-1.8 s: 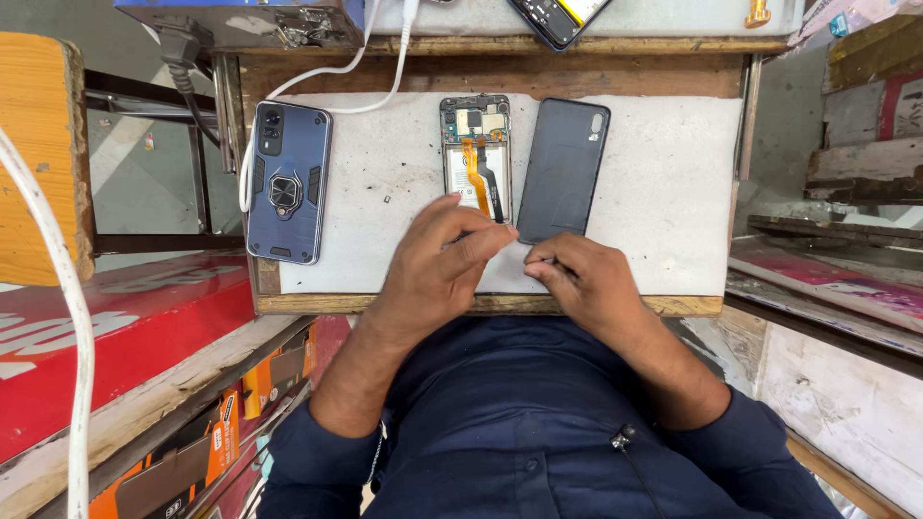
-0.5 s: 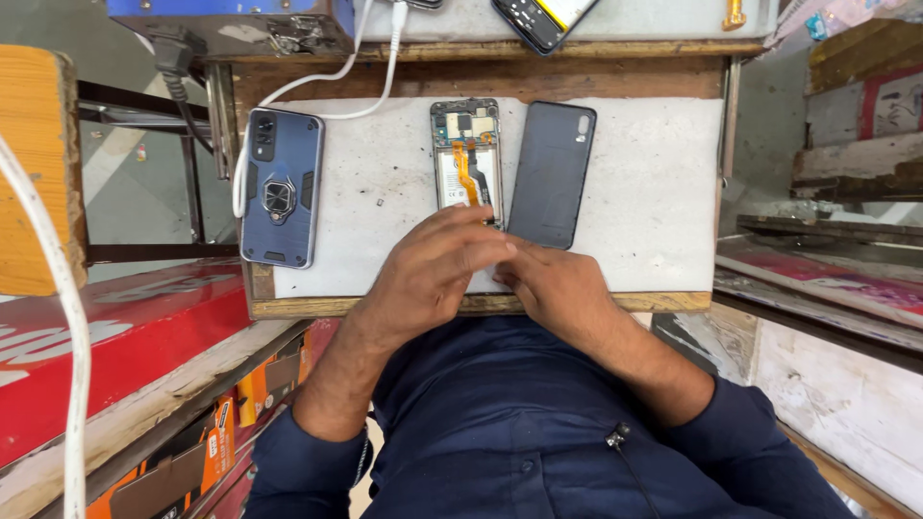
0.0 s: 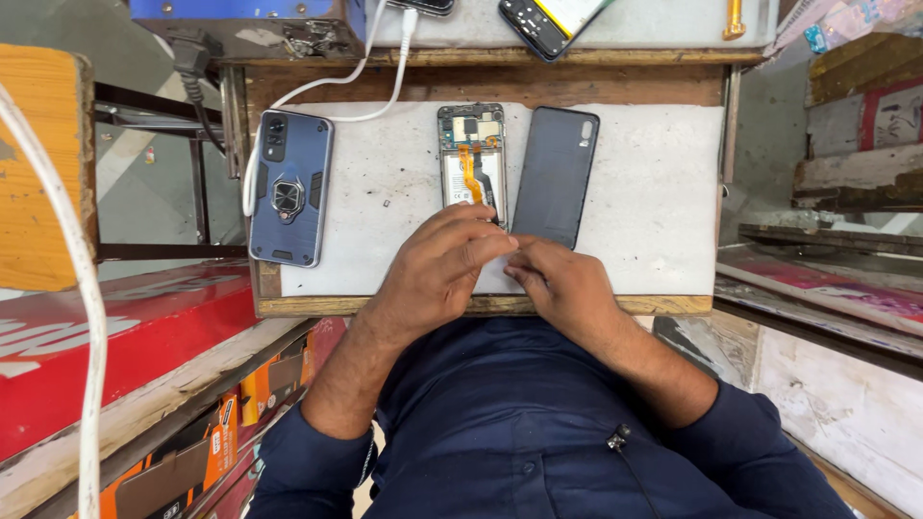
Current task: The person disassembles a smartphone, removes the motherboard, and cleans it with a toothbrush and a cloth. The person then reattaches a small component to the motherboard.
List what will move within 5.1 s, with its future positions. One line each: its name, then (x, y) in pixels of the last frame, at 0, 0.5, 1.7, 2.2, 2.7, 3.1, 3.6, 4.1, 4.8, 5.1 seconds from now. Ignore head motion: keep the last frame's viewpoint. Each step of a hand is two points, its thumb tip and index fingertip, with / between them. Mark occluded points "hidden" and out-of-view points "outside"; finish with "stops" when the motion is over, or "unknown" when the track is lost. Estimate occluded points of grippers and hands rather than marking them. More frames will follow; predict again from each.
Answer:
red screwdriver: hidden (451, 255) (463, 259) (435, 235) (454, 235) hidden hidden hidden hidden (389, 193)
left hand: (484, 252)/(510, 235) (466, 261)/(425, 229) (467, 263)/(461, 241) (446, 238)/(406, 206) (466, 238)/(457, 205) (475, 233)/(497, 200) (465, 242)/(498, 208) (466, 237)/(492, 205) (474, 250)/(498, 223) (410, 205)/(391, 166)
right hand: (512, 274)/(517, 262) (514, 278)/(521, 266) (503, 285)/(507, 250) (495, 282)/(496, 239) (495, 285)/(497, 239) (498, 294)/(491, 280) (493, 289)/(491, 272) (496, 289)/(492, 273) stops

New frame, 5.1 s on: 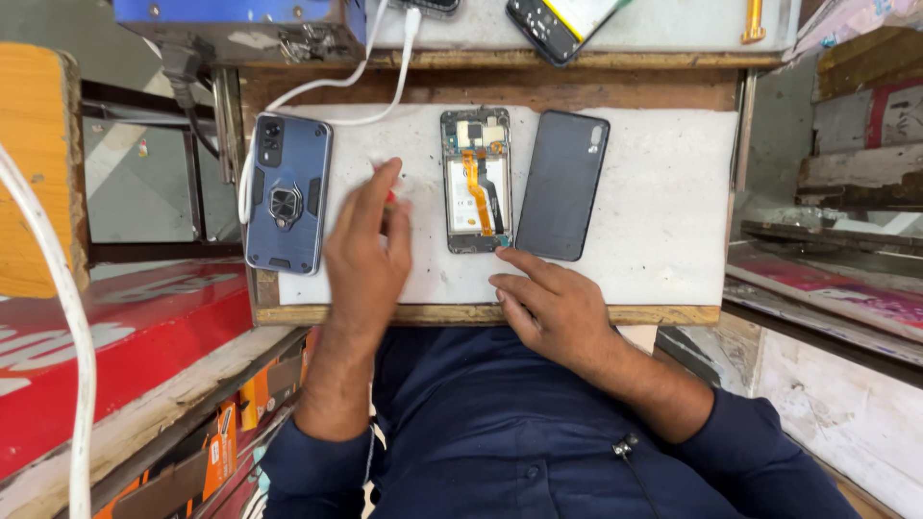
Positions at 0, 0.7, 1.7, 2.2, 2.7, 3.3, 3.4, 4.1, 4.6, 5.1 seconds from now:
opened smartphone: (477, 179) (485, 178) (508, 224) (512, 226) (516, 227) (512, 225) stops
red screwdriver: (389, 196) (370, 194) (389, 195) (418, 178) (425, 177) (434, 177) (435, 177) hidden hidden (450, 185)
dark gray phone back cover: (562, 185) (571, 180) (608, 172) stops
left hand: (411, 207)/(391, 168) (486, 253)/(474, 224) (402, 207)/(387, 182) (431, 189)/(385, 143) (445, 199)/(445, 181) (444, 185)/(458, 153) (447, 181)/(424, 151) (457, 182)/(442, 160) (454, 183)/(441, 169) (453, 181)/(448, 154)
right hand: (504, 294)/(498, 282) (541, 258)/(539, 225) (522, 272)/(499, 230) (470, 289)/(459, 258) (470, 290)/(459, 263) (473, 282)/(461, 258) (483, 261)/(471, 238) (467, 205)/(465, 187) stops

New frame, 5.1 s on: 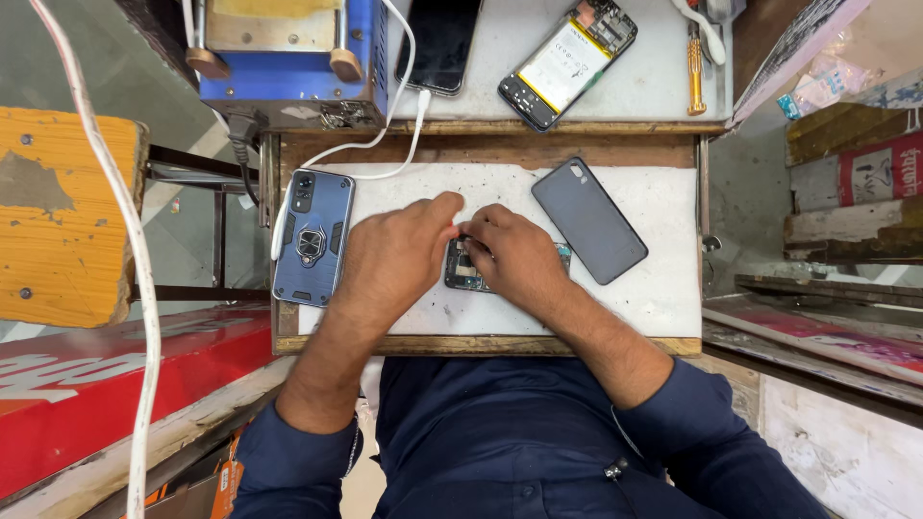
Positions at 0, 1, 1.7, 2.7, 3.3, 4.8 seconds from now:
red screwdriver: (454, 231) (421, 228) (419, 274) (432, 274) (428, 279) hidden
left hand: (457, 228)/(453, 205) (443, 229)/(412, 191) (442, 275)/(411, 241) (446, 282)/(429, 245) (440, 281)/(417, 246) (448, 307)/(467, 282)
right hand: (469, 248)/(466, 233) (462, 245)/(459, 233) (467, 243)/(469, 224) (472, 229)/(473, 213) (592, 214)/(592, 204) (455, 297)/(443, 236)

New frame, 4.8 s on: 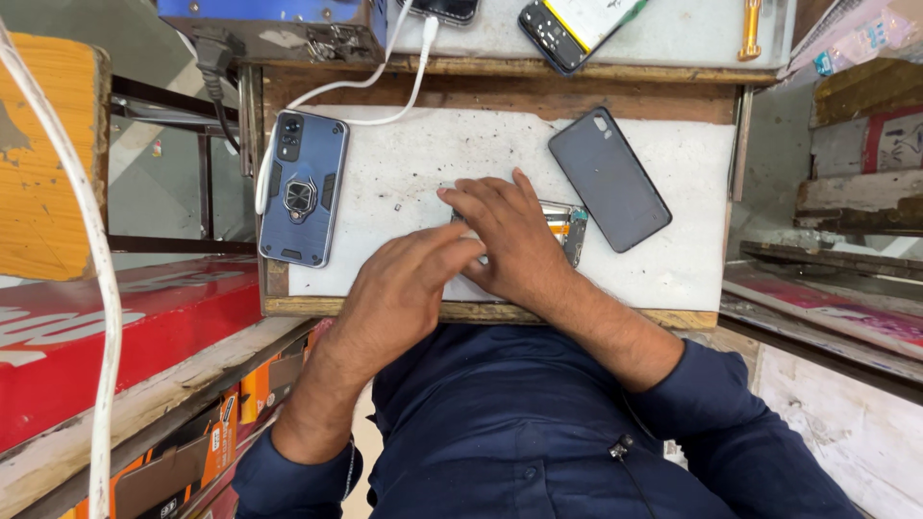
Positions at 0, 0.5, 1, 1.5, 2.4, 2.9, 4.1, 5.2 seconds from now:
red screwdriver: hidden hidden (428, 238) hidden hidden (444, 239) (427, 241) (447, 241)
left hand: (449, 271)/(471, 245) (447, 252)/(449, 228) (446, 241)/(424, 213) (452, 253)/(465, 226) (460, 245)/(447, 215) (455, 244)/(441, 216) (449, 244)/(426, 213) (450, 247)/(450, 219)
right hand: (456, 258)/(445, 193) (455, 258)/(446, 189) (454, 257)/(448, 193) (451, 258)/(445, 192) (458, 259)/(447, 192) (457, 259)/(448, 192) (458, 258)/(448, 195) (481, 234)/(449, 215)

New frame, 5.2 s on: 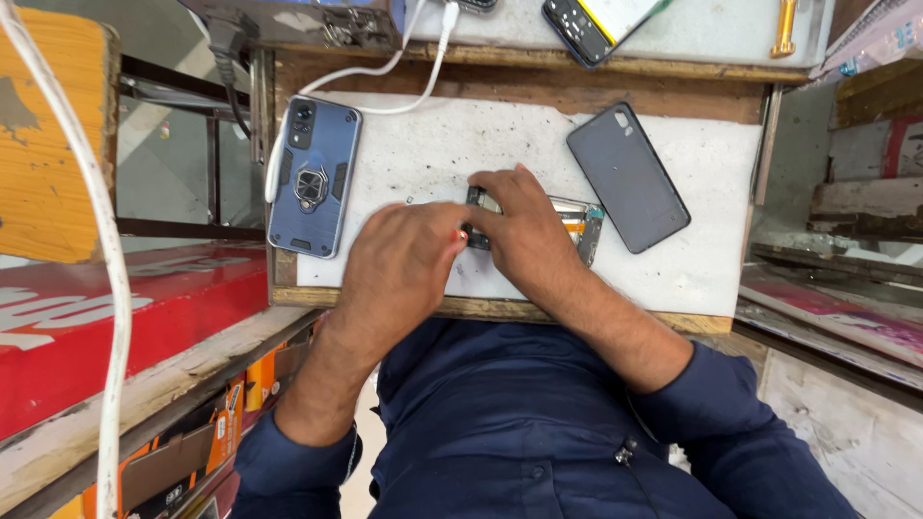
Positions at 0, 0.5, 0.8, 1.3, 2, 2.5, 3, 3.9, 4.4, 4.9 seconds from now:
opened smartphone: (535, 228) (531, 224) (532, 224) (532, 224) (532, 224) (529, 224) (527, 228) (508, 227) stops
red screwdriver: (459, 235) (435, 236) (425, 236) (389, 223) (422, 196) (408, 217) stops
small black phone bracket: (473, 213) (469, 213) (466, 224) (575, 168) (623, 163) (637, 171) stops
left hand: (461, 241)/(462, 213) (456, 238)/(429, 207) (446, 232)/(419, 200) (412, 217)/(373, 191) (420, 226)/(413, 216) (461, 248)/(455, 222) (458, 250)/(437, 199) (466, 205)/(464, 165) (490, 215)/(481, 186) (518, 206)/(517, 190)
right hand: (491, 228)/(460, 208) (481, 224)/(465, 214) (485, 217)/(466, 210) (602, 159)/(589, 152) (627, 192)/(633, 167) (523, 264)/(513, 198) (530, 268)/(556, 206) (521, 246)/(549, 182) (541, 232)/(563, 178) (535, 232)/(559, 179)

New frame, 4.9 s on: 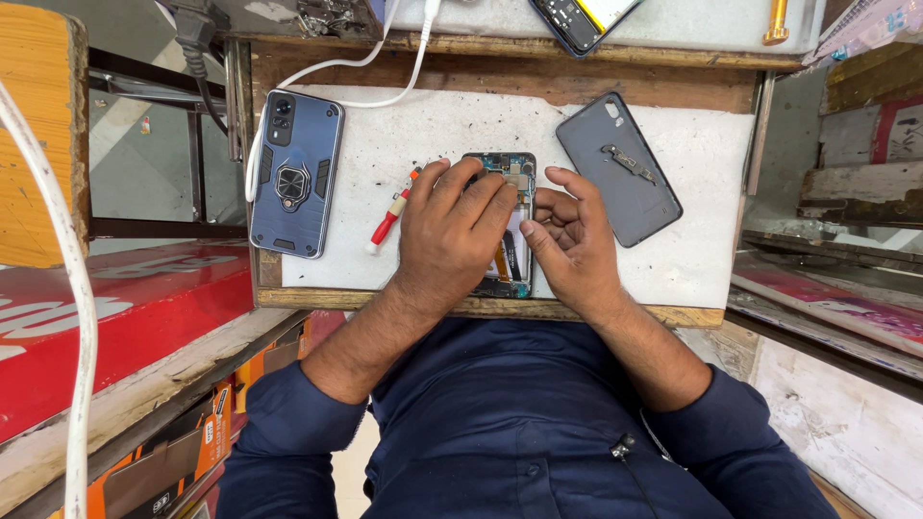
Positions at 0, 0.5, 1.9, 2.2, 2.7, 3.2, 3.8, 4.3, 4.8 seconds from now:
opened smartphone: (499, 225) (500, 224) (479, 212) (501, 211) (520, 222) stops
left hand: (508, 199)/(506, 183) (511, 200)/(506, 184) (494, 201)/(470, 167) (480, 186)/(484, 167) (477, 181)/(484, 185) (481, 187)/(482, 196) (481, 195)/(480, 204) (465, 189)/(468, 196) (474, 193)/(484, 192)
right hand: (526, 225)/(550, 171) (525, 224)/(549, 172) (488, 216)/(507, 150) (531, 184)/(541, 131) (533, 175)/(521, 168) (534, 179)/(518, 177) (536, 181)/(520, 174) (539, 177)/(525, 170) (533, 182)/(519, 177)

